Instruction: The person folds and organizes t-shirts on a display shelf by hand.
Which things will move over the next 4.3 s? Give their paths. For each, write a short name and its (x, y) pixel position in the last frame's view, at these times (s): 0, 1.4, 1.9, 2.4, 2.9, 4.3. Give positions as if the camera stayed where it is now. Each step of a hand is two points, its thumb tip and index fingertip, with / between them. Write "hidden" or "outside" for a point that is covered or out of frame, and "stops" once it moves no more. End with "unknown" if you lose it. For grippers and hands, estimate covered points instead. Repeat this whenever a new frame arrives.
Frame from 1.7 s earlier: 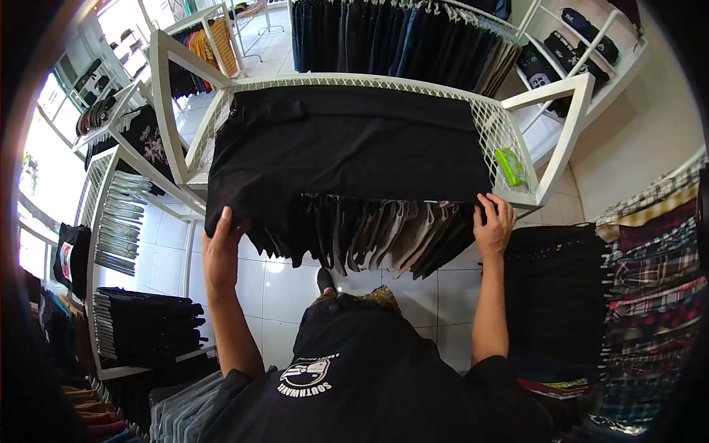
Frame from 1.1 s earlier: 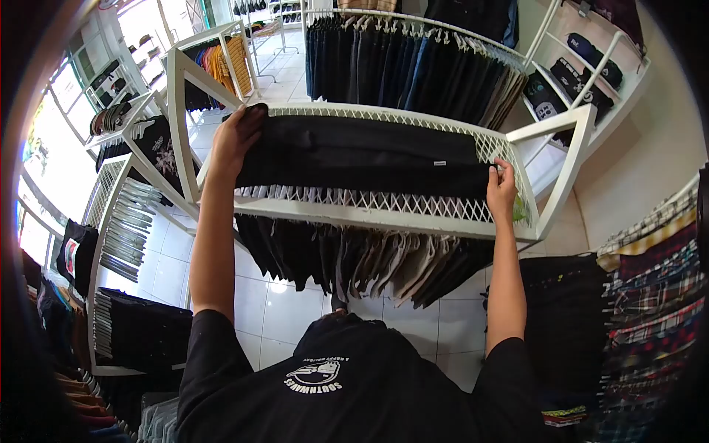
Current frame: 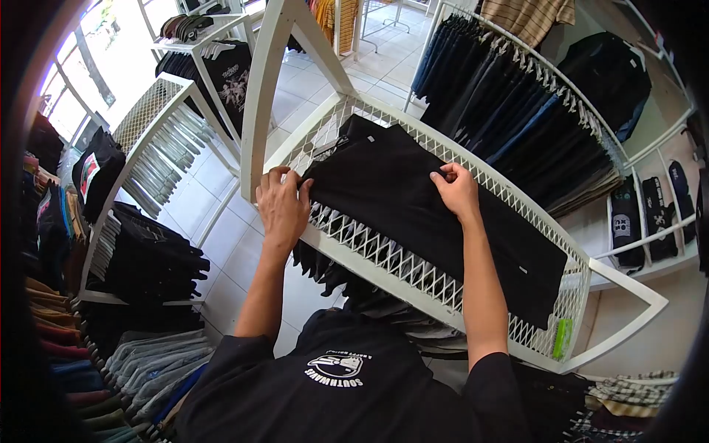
black t-shirt with orange and pink lettering: (427, 216) (463, 226) (401, 184) (374, 189) (395, 184) (426, 218)
left hand: (309, 182)/(297, 183) (536, 284)/(532, 280) (326, 177)/(325, 178) (310, 177)/(293, 178) (323, 176)/(306, 178) (381, 297)/(398, 287)
right hand: (430, 174)/(441, 171) (569, 221)/(565, 216) (411, 101)/(411, 98) (356, 123)/(366, 115) (423, 95)/(427, 89) (479, 257)/(475, 244)

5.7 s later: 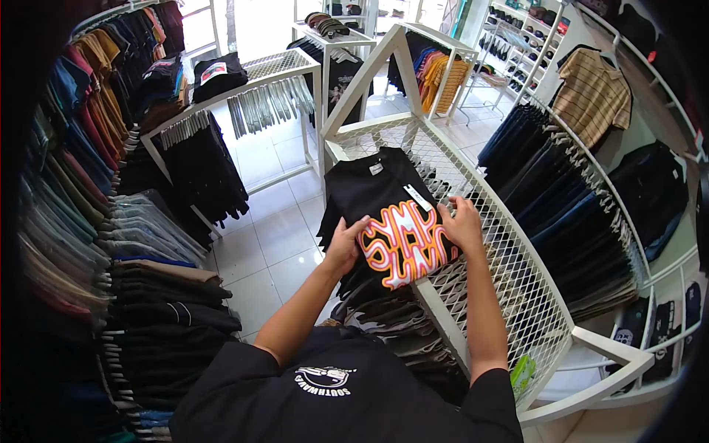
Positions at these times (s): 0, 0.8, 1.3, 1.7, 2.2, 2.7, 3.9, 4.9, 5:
black t-shirt with orange and pink lettering: (390, 219) (359, 205) (243, 141) (220, 124) (217, 73) (223, 89) (218, 75) (227, 92) (227, 93)
left hand: (368, 218)/(364, 208) (323, 187)/(324, 175) (208, 131)/(210, 126) (189, 113)/(191, 111) (194, 56)/(192, 55) (201, 77)/(192, 79) (198, 73)/(192, 74) (216, 63)/(213, 62) (216, 63)/(213, 63)
right hand: (440, 204)/(450, 203) (388, 175)/(383, 177) (255, 113)/(262, 112) (229, 96)/(232, 94) (228, 46)/(232, 47) (231, 59)/(236, 64) (234, 62)/(241, 58) (221, 62)/(229, 57) (220, 62)/(230, 57)

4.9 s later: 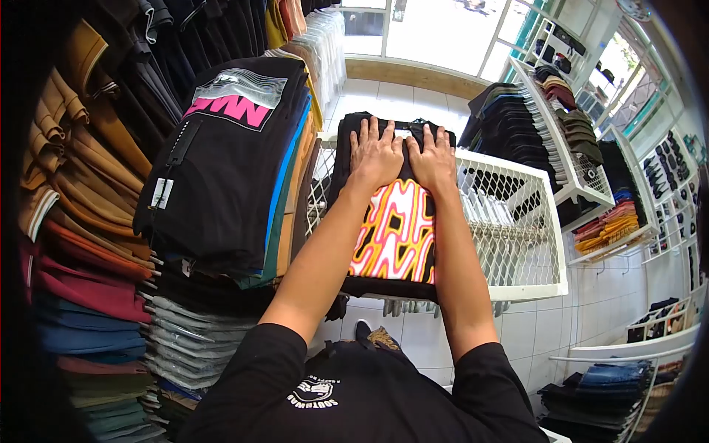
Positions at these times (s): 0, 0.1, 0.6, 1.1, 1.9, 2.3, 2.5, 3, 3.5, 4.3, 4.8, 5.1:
black t-shirt on a white hanger: hidden hidden hidden hidden hidden hidden hidden hidden hidden (364, 301) (364, 352) (375, 426)
left hand: (398, 139)/(388, 120) (399, 138)/(388, 120) (369, 256)/(367, 221) (316, 353)/(311, 331) (311, 307)/(306, 282) (311, 309)/(307, 283) unknown
right hand: (409, 140)/(429, 127) (409, 138)/(430, 126) (409, 247)/(429, 217) (349, 354)/(356, 342) (334, 286)/(344, 278) (324, 287)/(345, 276) (317, 288)/(342, 275) (341, 282)/(347, 273) (353, 286)/(359, 277) (358, 301)/(368, 289) (375, 379)/(379, 375) (404, 442)/(407, 440)

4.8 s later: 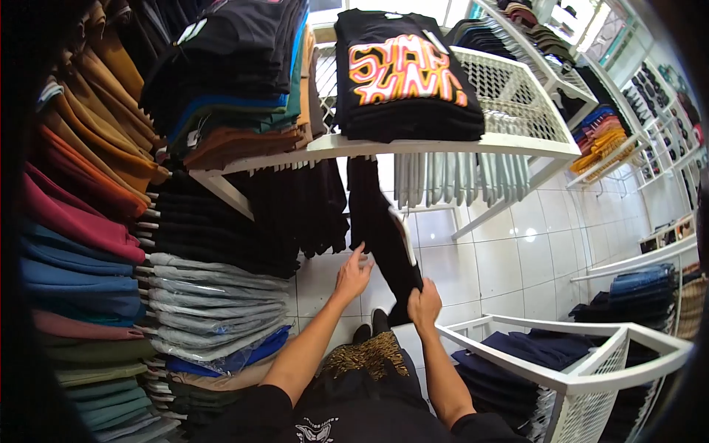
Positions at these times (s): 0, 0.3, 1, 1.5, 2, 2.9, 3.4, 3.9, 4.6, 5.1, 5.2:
black t-shirt on a white hanger: (397, 260) (438, 334) outside outside outside outside outside outside outside outside outside
green clothes brush: hidden hidden hidden hidden outside outside outside (516, 438) (495, 439) (499, 441) (529, 407)
left hand: (371, 263)/(361, 243) (432, 305)/(434, 267) outside unknown
right hand: (416, 289)/(419, 284) (474, 353)/(475, 350) outside unknown

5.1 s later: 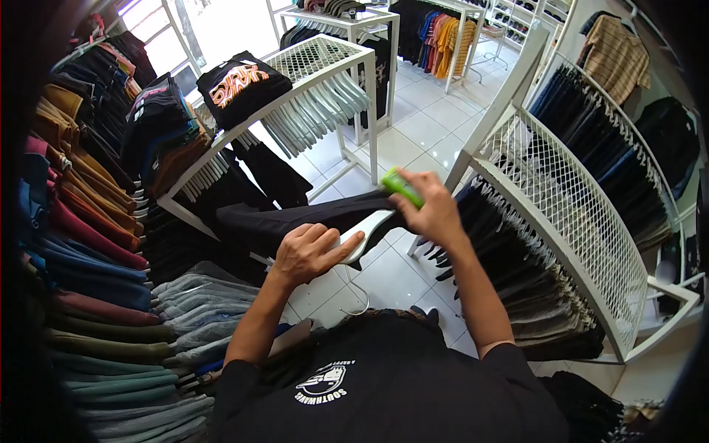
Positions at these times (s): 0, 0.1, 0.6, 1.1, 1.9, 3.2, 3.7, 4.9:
black t-shirt on a white hanger: (316, 224) (319, 225) (331, 234) (330, 238) (327, 228) (331, 235) (332, 239) (338, 265)
green clothes brush: (402, 188) (440, 180) (446, 183) (349, 229) (436, 156) (425, 163) (433, 168) (426, 185)
left hand: (343, 248)/(364, 233) (337, 249)/(358, 235) (323, 244)/(341, 230) (306, 179)/(308, 188) (290, 180)/(296, 189) (293, 193)/(295, 203) (295, 197)/(297, 207) (340, 236)/(328, 227)
right hand: (396, 198)/(401, 171) (434, 183)/(444, 165) (438, 186)/(453, 166) (354, 238)/(353, 211) (423, 157)/(451, 143) (417, 168)/(435, 144) (425, 169)/(445, 152) (429, 186)/(429, 164)

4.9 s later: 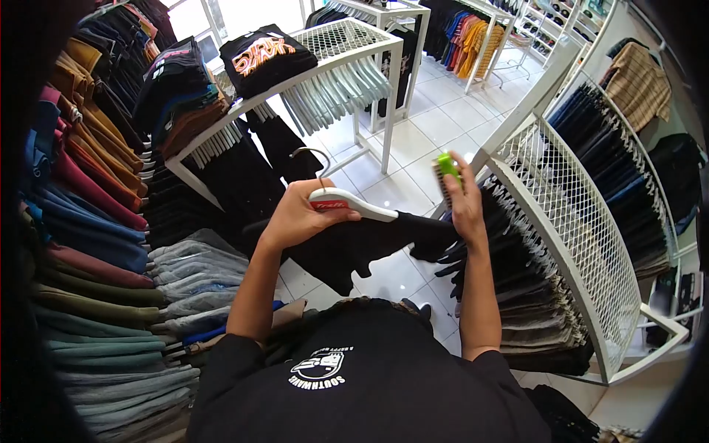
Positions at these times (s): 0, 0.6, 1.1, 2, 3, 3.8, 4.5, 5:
black t-shirt on a white hanger: (349, 244) (364, 240) (352, 203) (352, 214) (342, 221) (329, 235) (310, 224) (313, 224)
green clothes brush: (448, 175) (402, 219) (371, 234) (456, 155) (454, 183) (399, 187) (450, 172) (452, 172)
left hand: (355, 214)/(344, 204) (370, 179)/(355, 180) (328, 152)/(334, 168) (298, 169)/(316, 193) (327, 208)/(324, 202) (326, 232)/(329, 215) (321, 235)/(331, 219) (325, 239)/(335, 223)
right hand: (448, 177)/(450, 156) (384, 244)/(396, 200) (363, 250)/(368, 218) (443, 151)/(467, 147) (441, 181)/(466, 174) (390, 202)/(407, 169) (444, 174)/(458, 157) (445, 175)/(457, 159)

